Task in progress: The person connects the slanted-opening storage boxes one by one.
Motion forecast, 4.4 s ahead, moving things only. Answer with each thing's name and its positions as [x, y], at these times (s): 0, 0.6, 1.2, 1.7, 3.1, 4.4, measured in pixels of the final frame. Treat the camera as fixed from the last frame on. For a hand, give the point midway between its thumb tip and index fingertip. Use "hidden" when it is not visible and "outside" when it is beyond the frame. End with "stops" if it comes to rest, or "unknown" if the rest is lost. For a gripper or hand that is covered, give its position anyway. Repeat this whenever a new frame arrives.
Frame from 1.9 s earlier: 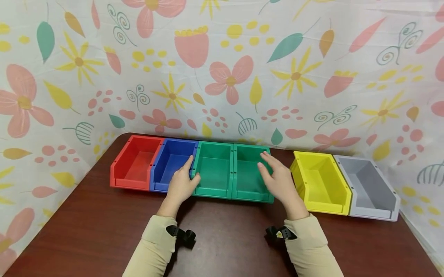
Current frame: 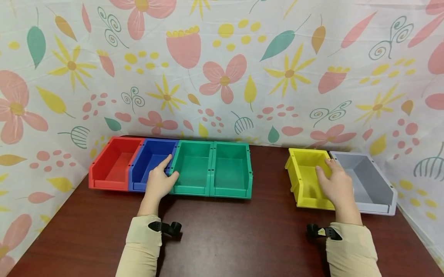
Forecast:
red storage box: [116, 164] [109, 165] stops
blue storage box: [153, 165] [146, 165] stops
green storage box: [191, 168] [185, 169] stops
green storage box: [231, 170] [224, 171] stops
yellow storage box: [312, 178] [295, 176] [288, 175] [288, 175] [284, 174] [265, 166]
left hand: [180, 163] [174, 163] [177, 159] [202, 161] [212, 165] [212, 165]
right hand: [329, 162] [310, 163] [307, 162] [312, 162] [311, 163] [292, 156]

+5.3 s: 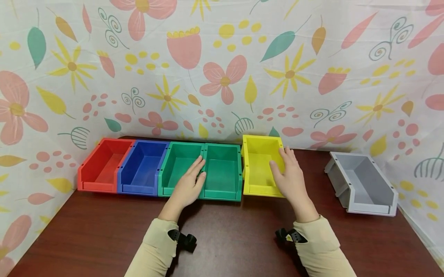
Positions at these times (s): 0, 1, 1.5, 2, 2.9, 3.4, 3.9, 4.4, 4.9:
right hand: [282, 155] [254, 152] [252, 154] stops

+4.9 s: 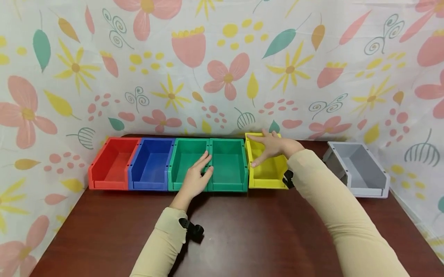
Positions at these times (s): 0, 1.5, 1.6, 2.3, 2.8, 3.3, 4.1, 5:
gray storage box: [358, 169] [358, 169] [358, 169] [358, 169] [358, 169] [358, 169] [345, 171] [321, 165]
left hand: [219, 161] [219, 160] [219, 160] [219, 160] [220, 150] [218, 150] [218, 150] [260, 147]
right hand: [256, 149] [254, 150] [254, 151] [254, 154] [283, 154] [337, 153] [373, 164] [346, 157]

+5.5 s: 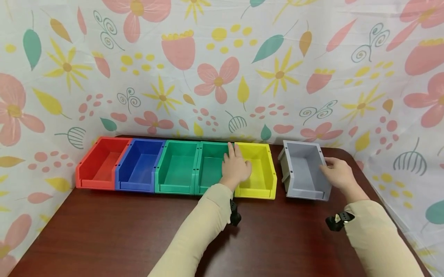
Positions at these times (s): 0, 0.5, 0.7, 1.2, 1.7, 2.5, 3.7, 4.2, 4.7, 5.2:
gray storage box: [305, 170] [303, 169] [302, 167] [302, 163] [300, 165] [298, 165] [296, 167] [295, 170] stops
left hand: [249, 150] [240, 154] [240, 154] [240, 154] [243, 151] stops
right hand: [328, 161] [326, 160] [325, 158] [322, 154] [321, 156] [316, 152] [285, 157] [283, 160] [279, 164] [277, 167]

